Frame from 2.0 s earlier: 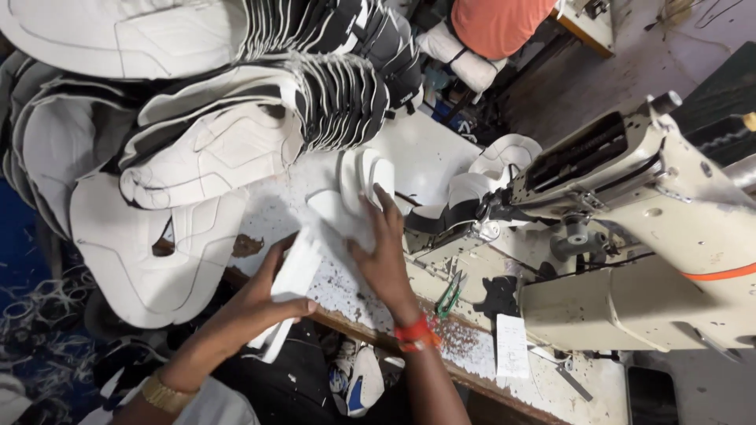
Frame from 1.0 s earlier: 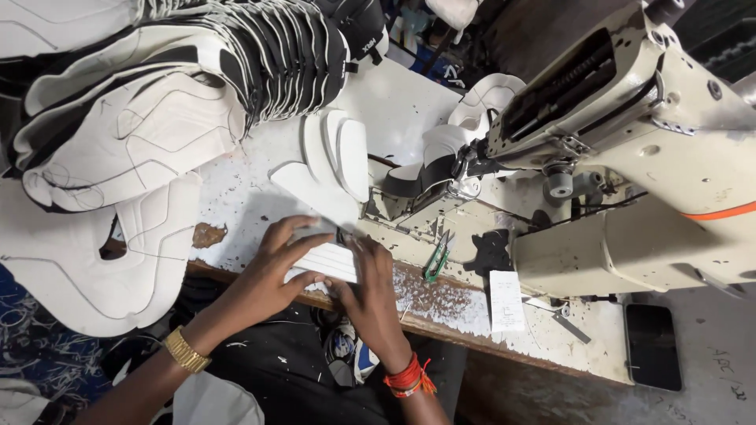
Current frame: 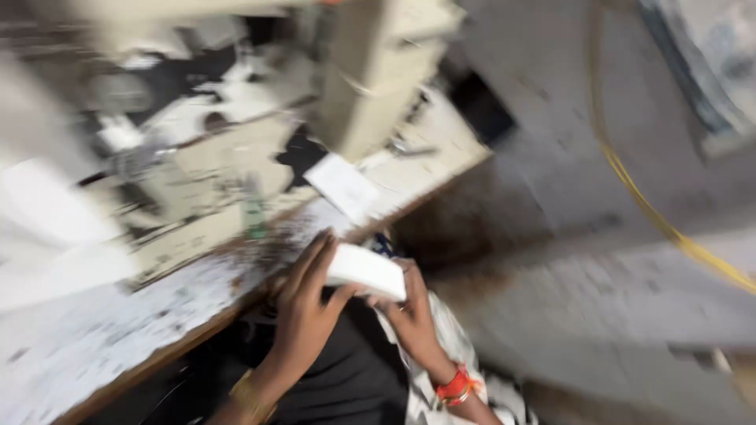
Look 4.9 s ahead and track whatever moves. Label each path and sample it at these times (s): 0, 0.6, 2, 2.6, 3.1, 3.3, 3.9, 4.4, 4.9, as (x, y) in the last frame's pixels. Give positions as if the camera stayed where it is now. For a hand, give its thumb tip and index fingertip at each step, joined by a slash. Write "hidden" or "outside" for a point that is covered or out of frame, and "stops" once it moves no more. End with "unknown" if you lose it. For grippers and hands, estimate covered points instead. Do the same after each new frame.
stack of white curved shoe pieces: (367, 272) (449, 299) (445, 282) (446, 268) (445, 292) (442, 290) (454, 274) (467, 296) (467, 302)
left hand: (354, 285)/(332, 240) (444, 291)/(438, 279) (442, 287)/(437, 267) (436, 270)/(432, 248) (439, 292)/(440, 269) (442, 299)/(445, 282) (447, 275)/(441, 261) (449, 298)/(448, 280) (461, 297)/(454, 280)
right hand: (371, 300)/(381, 270) (445, 305)/(453, 307) (460, 285)/(455, 283) (454, 291)/(456, 288) (472, 301)/(468, 297) (461, 297)/(456, 293) (468, 291)/(459, 292) (470, 316)/(508, 302) (476, 314)/(480, 314)

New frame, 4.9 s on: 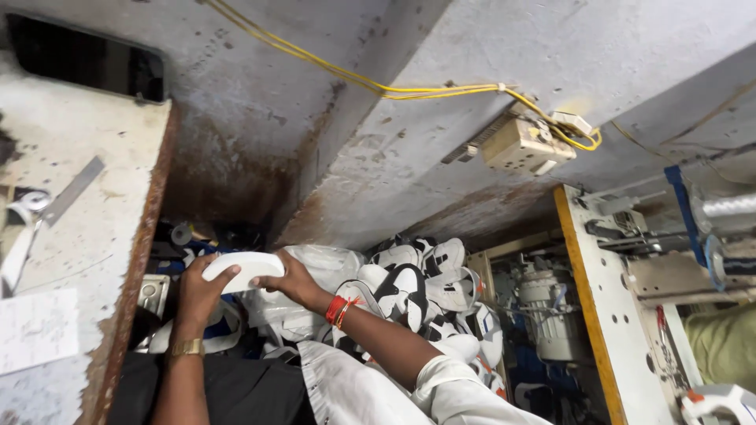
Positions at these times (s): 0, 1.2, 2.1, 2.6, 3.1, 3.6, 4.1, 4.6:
stack of white curved shoe pieces: (244, 268) (212, 262) outside outside outside (142, 392) (251, 274) (233, 256)
left hand: (238, 267)/(217, 257) (240, 260)/(232, 260) outside outside unknown
right hand: (253, 280)/(263, 264) (219, 272)/(237, 255) outside/(128, 400) outside outside (194, 393)/(189, 342) (257, 279)/(276, 254) (244, 263)/(265, 249)

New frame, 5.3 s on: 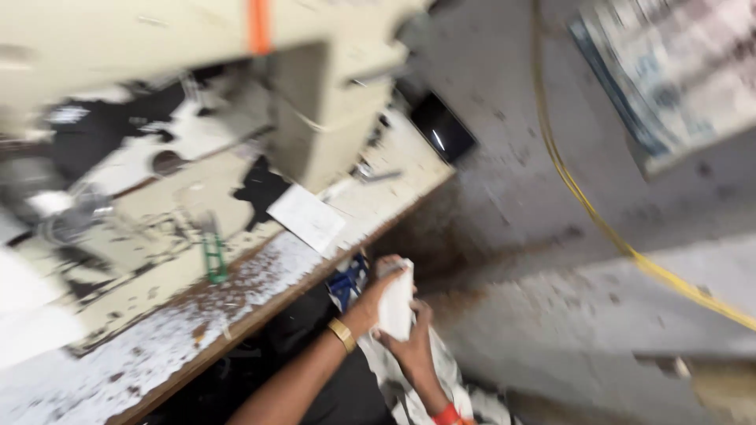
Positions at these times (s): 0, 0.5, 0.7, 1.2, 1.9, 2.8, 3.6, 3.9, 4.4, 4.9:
stack of white curved shoe pieces: (396, 299) (287, 205) (211, 158) (211, 172) stops
flat white curved shoe piece: (33, 331) (33, 331) (33, 331) (33, 331) (33, 331) (33, 331) (18, 327) (44, 357) hidden hidden
left hand: (403, 270)/(397, 257) (264, 326)/(257, 297) (197, 376)/(203, 354) (149, 410)/(156, 391) outside outside outside outside outside outside
right hand: (379, 333)/(409, 306) (278, 265)/(299, 214) (210, 219)/(207, 172) outside outside outside outside outside outside outside

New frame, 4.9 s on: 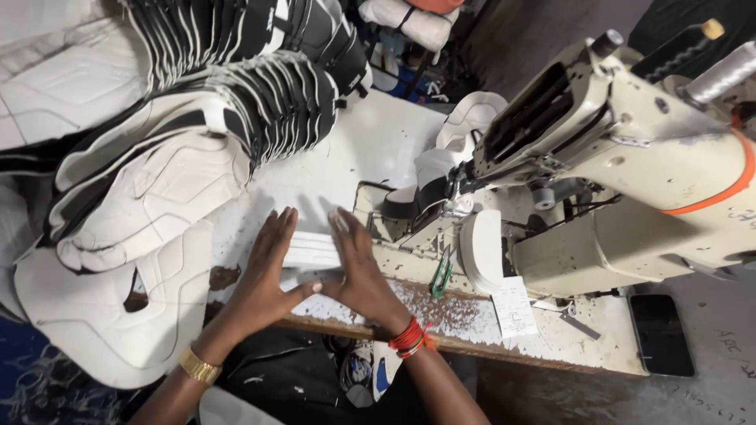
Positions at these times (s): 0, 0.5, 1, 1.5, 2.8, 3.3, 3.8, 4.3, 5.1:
stack of white curved shoe pieces: (310, 250) (309, 250) (314, 256) (310, 253) outside (491, 400) (473, 380) (485, 394) (500, 393)
left hand: (317, 280)/(290, 209) (311, 269)/(298, 208) (311, 271)/(307, 227) (306, 272)/(303, 230) outside/(547, 395) (490, 395)/(484, 379) (451, 372)/(456, 363) (475, 410)/(489, 363) (486, 391)/(488, 358)
right hand: (311, 284)/(335, 210) (311, 278)/(331, 212) (318, 279)/(332, 234) (316, 279)/(333, 230) outside (485, 408)/(503, 420) (472, 384)/(488, 401) (479, 404)/(494, 412) (503, 403)/(518, 410)

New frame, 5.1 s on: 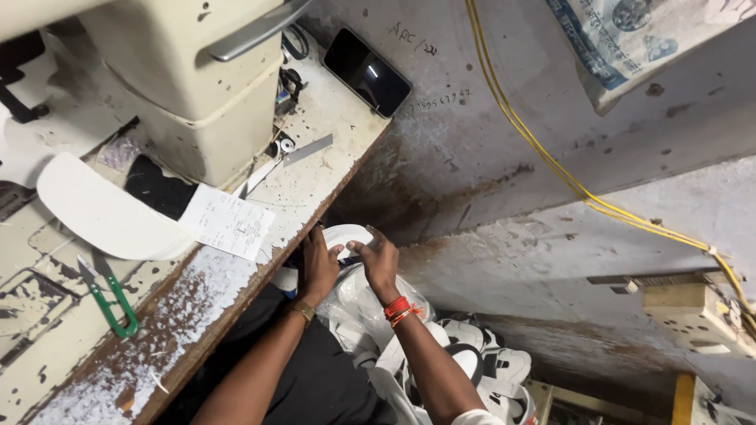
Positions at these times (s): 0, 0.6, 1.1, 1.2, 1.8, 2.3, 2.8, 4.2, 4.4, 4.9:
stack of white curved shoe pieces: (347, 237) (339, 232) (346, 237) (336, 228) (356, 240) (341, 225) (357, 247) (360, 258) (351, 246) (370, 255)
left hand: (341, 246)/(316, 224) (328, 246)/(317, 231) (327, 240)/(316, 241) (332, 238)/(316, 240) (353, 248)/(340, 235) (332, 234)/(316, 232) (361, 257)/(345, 240) (353, 255)/(353, 249) (355, 258)/(343, 244) (370, 270)/(359, 251)
right hand: (350, 247)/(368, 230) (353, 253)/(362, 240) (338, 281)/(343, 265) (343, 287)/(342, 275) (378, 233)/(376, 234) (355, 281)/(344, 276) (381, 232)/(376, 232) (354, 285)/(372, 266) (340, 302)/(354, 280) (378, 269)/(378, 245)

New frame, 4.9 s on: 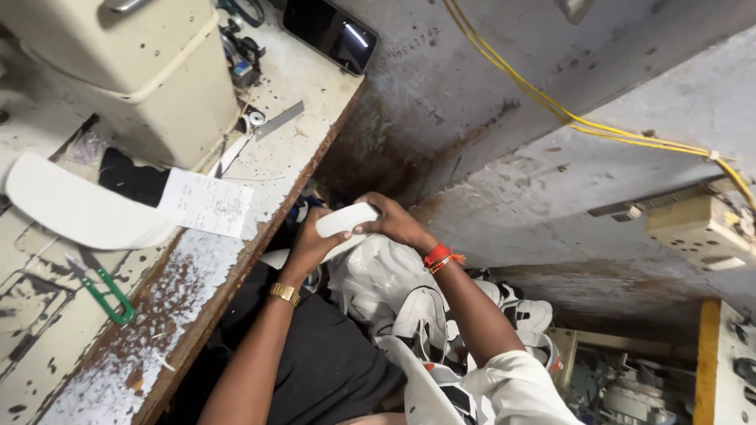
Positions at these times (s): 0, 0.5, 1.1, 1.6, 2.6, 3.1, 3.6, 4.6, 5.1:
stack of white curved shoe pieces: (347, 218) (330, 212) (304, 214) (337, 224) (320, 213) (317, 203) (355, 233) outside outside
left hand: (349, 233)/(337, 217) (330, 221)/(306, 210) (295, 214)/(288, 221) (331, 231)/(316, 216) (313, 237)/(307, 221) (334, 248)/(339, 229) (358, 256)/(340, 221) (73, 387)/(36, 372) outside
right hand: (356, 231)/(355, 208) (338, 215)/(350, 193) (316, 245)/(319, 228) (346, 234)/(359, 194) (325, 215)/(346, 200) (326, 206)/(343, 196) (355, 241)/(358, 212) (54, 319)/outside outside

